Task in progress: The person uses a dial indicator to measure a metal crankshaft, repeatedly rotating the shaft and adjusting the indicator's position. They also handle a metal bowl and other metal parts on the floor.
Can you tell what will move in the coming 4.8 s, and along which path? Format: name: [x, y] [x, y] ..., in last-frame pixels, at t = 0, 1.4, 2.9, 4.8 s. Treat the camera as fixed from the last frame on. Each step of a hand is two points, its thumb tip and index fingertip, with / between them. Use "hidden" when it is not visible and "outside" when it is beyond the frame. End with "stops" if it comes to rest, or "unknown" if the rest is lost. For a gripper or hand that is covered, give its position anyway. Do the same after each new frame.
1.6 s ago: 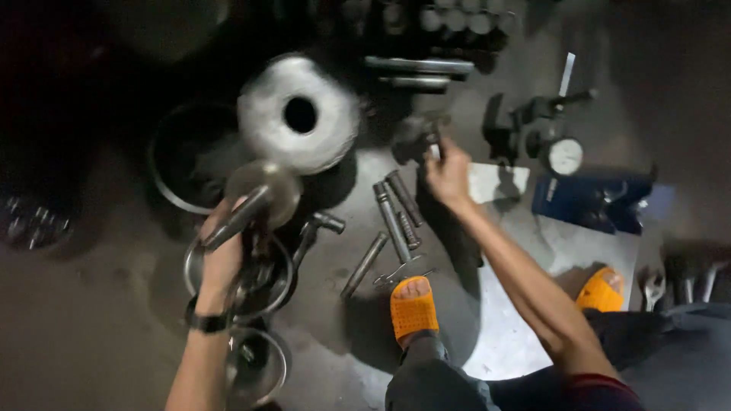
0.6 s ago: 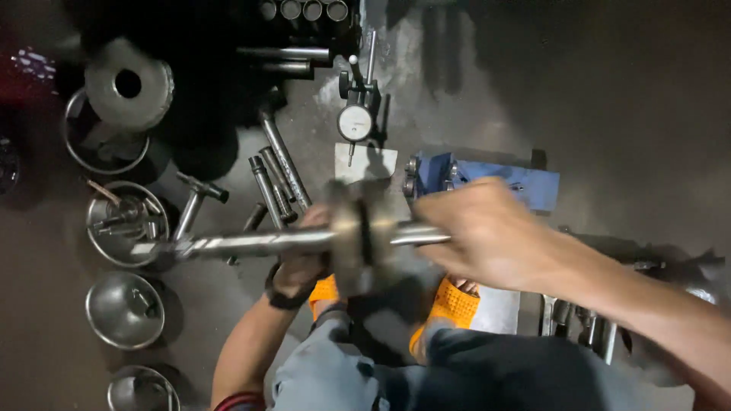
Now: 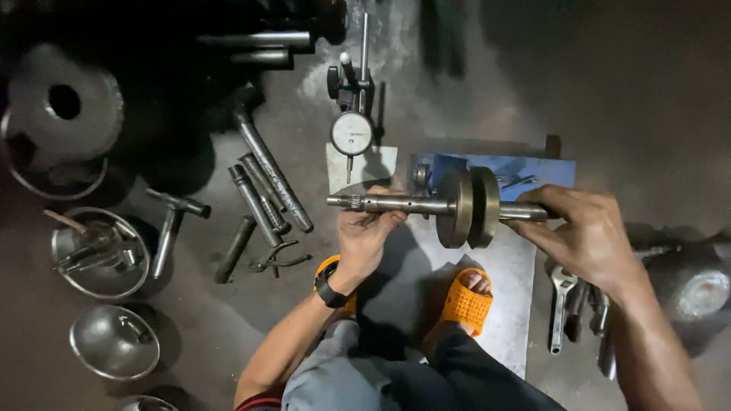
metal crankshaft with connecting rod: [468, 208] [452, 195] stops
left hand: [395, 212]/[400, 204] [397, 217]/[394, 211] [387, 240]/[392, 234] [343, 117]/[330, 70]
right hand: [517, 228]/[522, 203] [508, 185]/[498, 188] [503, 211]/[504, 199] [502, 202]/[503, 200]

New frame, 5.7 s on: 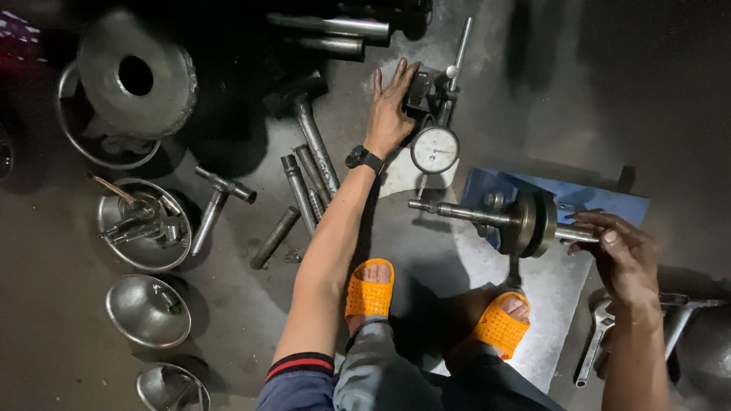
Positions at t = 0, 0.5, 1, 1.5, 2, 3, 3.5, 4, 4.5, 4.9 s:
left hand: [407, 118]/[416, 65] [403, 116]/[415, 64] [404, 118]/[415, 64] [408, 115]/[415, 65] [409, 116]/[415, 64] [411, 116]/[416, 65] [405, 117]/[417, 64] [401, 122]/[411, 63] [410, 267]/[416, 258] [435, 265]/[441, 251]
right hand: [604, 238]/[583, 224] [593, 236]/[574, 236] [592, 246]/[582, 218] [586, 240]/[579, 233] [604, 237]/[584, 221] [607, 237]/[578, 225] [609, 235]/[576, 225] [586, 231]/[575, 239] [587, 254]/[589, 220] [607, 236]/[589, 215]

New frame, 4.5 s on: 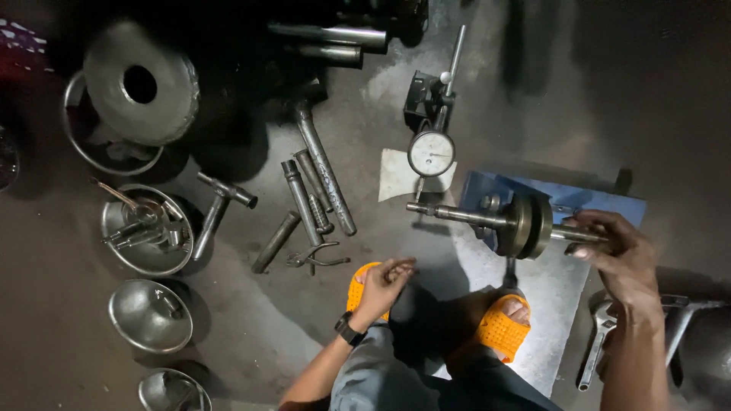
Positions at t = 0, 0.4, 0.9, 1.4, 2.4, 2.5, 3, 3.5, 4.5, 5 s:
metal crankshaft with connecting rod: [524, 226] [523, 226] [523, 236] [692, 363] outside outside outside [583, 297] [528, 232] [527, 232]
left hand: [408, 269]/[414, 261] [432, 267]/[438, 253] [460, 224]/[458, 227] outside [406, 198]/[426, 204] [411, 228]/[424, 214] outside [509, 303]/[515, 279] [472, 229]/[471, 235] [467, 236]/[467, 223]
right hand: [582, 256]/[584, 221] [601, 237]/[583, 217] [585, 250]/[584, 242] [673, 388]/[686, 302] outside outside outside [618, 333]/[621, 314] [562, 246]/[563, 230] [599, 233]/[583, 243]

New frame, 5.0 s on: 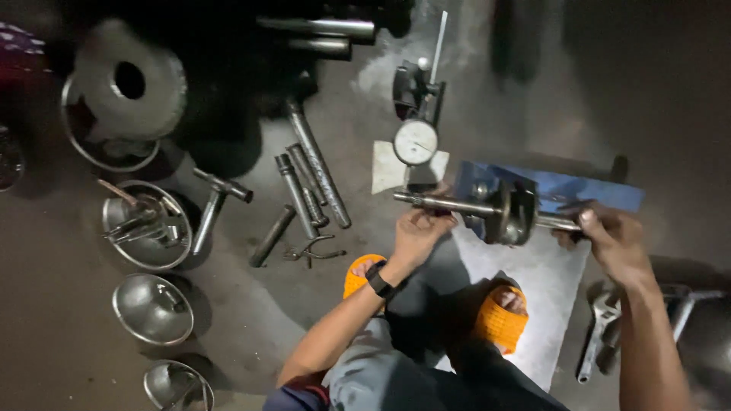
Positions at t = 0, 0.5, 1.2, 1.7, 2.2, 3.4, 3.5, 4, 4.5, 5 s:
left hand: [452, 220]/[452, 207] [435, 261]/[438, 252] [433, 253]/[437, 245] [433, 252]/[439, 245] stops
right hand: [579, 211]/[566, 223] [564, 224]/[565, 221] [567, 220]/[565, 240] [562, 241]/[567, 208] [565, 223]/[563, 227] [569, 232]/[570, 223] [569, 239]/[571, 221] [569, 230]/[569, 220] [567, 221]/[561, 231] [581, 215]/[562, 222]

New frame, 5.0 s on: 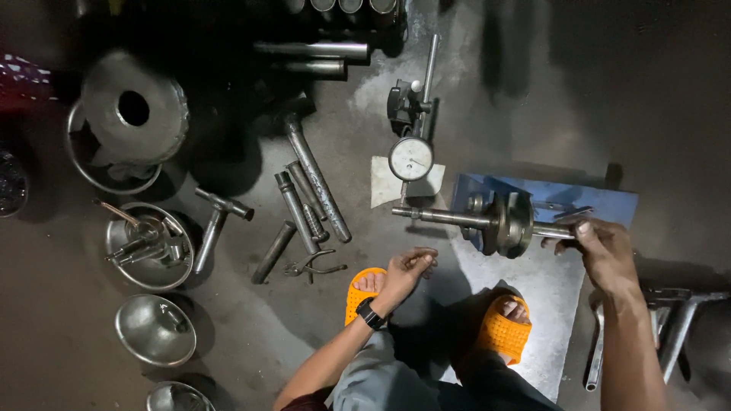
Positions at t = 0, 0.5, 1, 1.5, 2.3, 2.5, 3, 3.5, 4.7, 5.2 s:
metal crankshaft with connecting rod: [507, 223] [508, 223] [508, 223] [508, 224] [507, 223] [508, 223] [507, 222] [506, 223] [620, 325] [257, 278]
left hand: [431, 258]/[437, 255] [430, 259]/[436, 255] [430, 259]/[436, 255] [430, 258]/[436, 255] [430, 258]/[436, 255] [429, 259]/[435, 255] [430, 259]/[435, 255] [430, 251]/[436, 248] [624, 406]/[620, 294] [242, 274]/[244, 245]
right hand: [574, 222]/[556, 230] [561, 243]/[561, 227] [576, 224]/[559, 231] [563, 235]/[561, 232] [568, 245]/[572, 229] [569, 243]/[572, 228] [568, 235]/[563, 237] [565, 237]/[562, 232] [648, 329]/[613, 266] [255, 308]/[247, 257]

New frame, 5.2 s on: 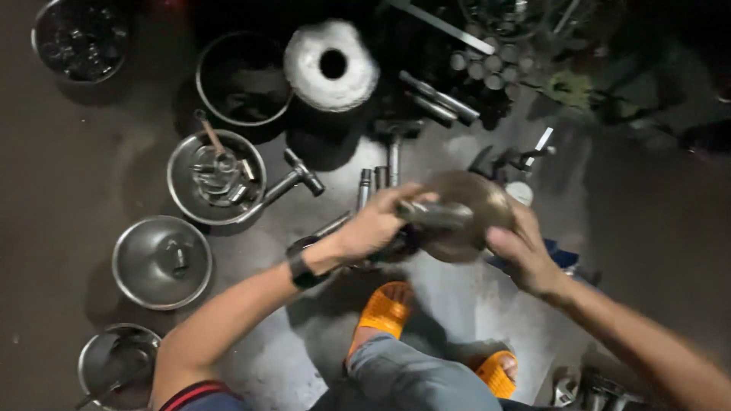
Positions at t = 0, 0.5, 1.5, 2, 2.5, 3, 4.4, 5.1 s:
metal crankshaft with connecting rod: [459, 217] [276, 142] [290, 108] [287, 107] [286, 119] [396, 233] [560, 276] [557, 274]
large metal hammer: [395, 158] [395, 169] [349, 105] [368, 109] [412, 183] [400, 179] stops
left hand: [422, 215]/[440, 194] [255, 141]/[259, 155] [277, 102]/[280, 116] [275, 104]/[280, 116] [276, 113]/[275, 123] [385, 237]/[387, 223] [533, 267]/[533, 262] [540, 273]/[536, 246]
right hand: [489, 229]/[469, 198] [386, 153]/[420, 132] [315, 64]/[313, 75] [328, 67]/[324, 80] [403, 154]/[419, 130] [448, 248]/[460, 233] [583, 298]/[590, 289] [594, 288]/[585, 308]

